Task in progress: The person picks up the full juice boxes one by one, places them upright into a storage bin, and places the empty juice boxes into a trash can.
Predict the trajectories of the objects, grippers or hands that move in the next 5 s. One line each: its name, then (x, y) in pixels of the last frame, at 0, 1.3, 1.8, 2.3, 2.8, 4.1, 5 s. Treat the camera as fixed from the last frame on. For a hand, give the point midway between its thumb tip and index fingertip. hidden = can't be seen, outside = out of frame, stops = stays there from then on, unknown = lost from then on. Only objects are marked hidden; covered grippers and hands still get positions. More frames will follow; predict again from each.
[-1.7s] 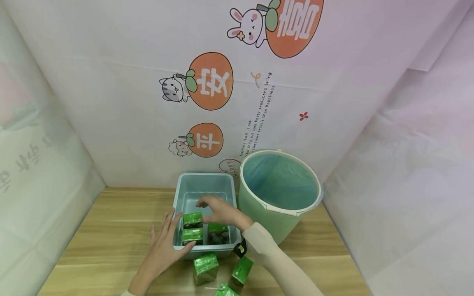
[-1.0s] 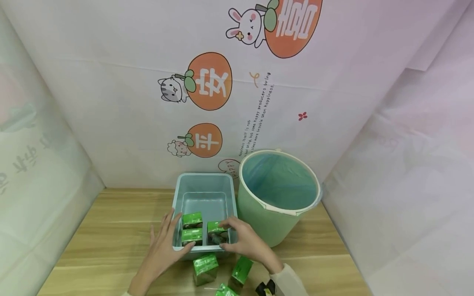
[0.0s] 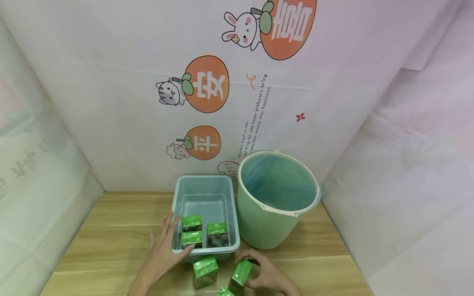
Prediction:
green juice box: (240, 275) (241, 276) (241, 276) (250, 272) (249, 260) (212, 212) (213, 207)
right hand: (244, 271) (245, 277) (246, 275) (255, 269) (255, 255) (217, 208) (215, 201)

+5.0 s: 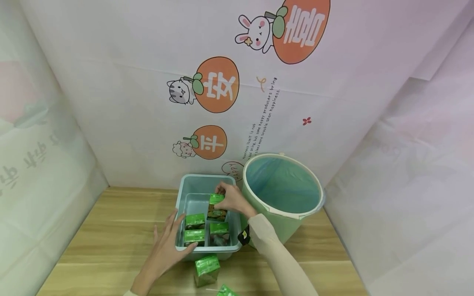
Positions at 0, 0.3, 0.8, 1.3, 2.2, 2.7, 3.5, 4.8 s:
green juice box: (217, 206) (217, 210) (216, 215) stops
right hand: (219, 201) (219, 206) (218, 214) (218, 217) (213, 205) (221, 202) (278, 190) unknown

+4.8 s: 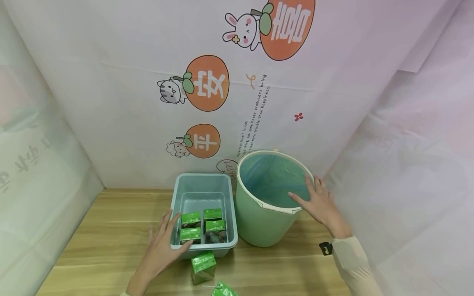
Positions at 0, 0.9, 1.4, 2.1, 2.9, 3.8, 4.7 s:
green juice box with straw: (224, 290) (224, 290) (224, 290) (224, 290) (223, 289) (226, 291) (237, 254)
left hand: (192, 227) (210, 280) (218, 285) (223, 288) (232, 288) (229, 290) (237, 249)

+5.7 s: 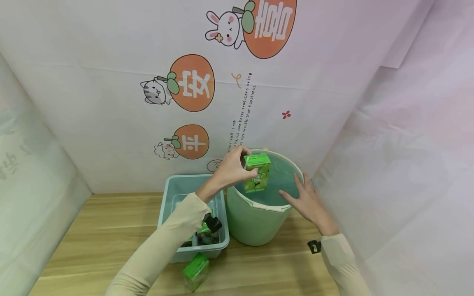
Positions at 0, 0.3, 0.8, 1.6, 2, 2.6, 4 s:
green juice box with straw: (256, 173) (260, 183) (267, 201) stops
left hand: (260, 163) (258, 163) (244, 193) (201, 259) (201, 263) stops

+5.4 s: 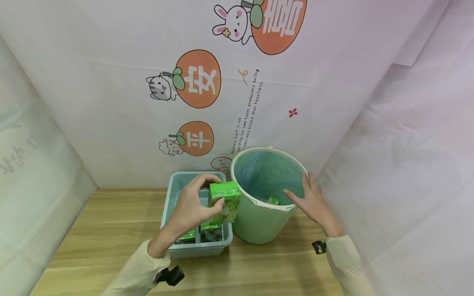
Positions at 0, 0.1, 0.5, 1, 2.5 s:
green juice box: (225, 201) (229, 195) (249, 175) (263, 168) (259, 200)
left hand: (227, 193) (231, 186) (252, 165) (267, 157) (253, 165)

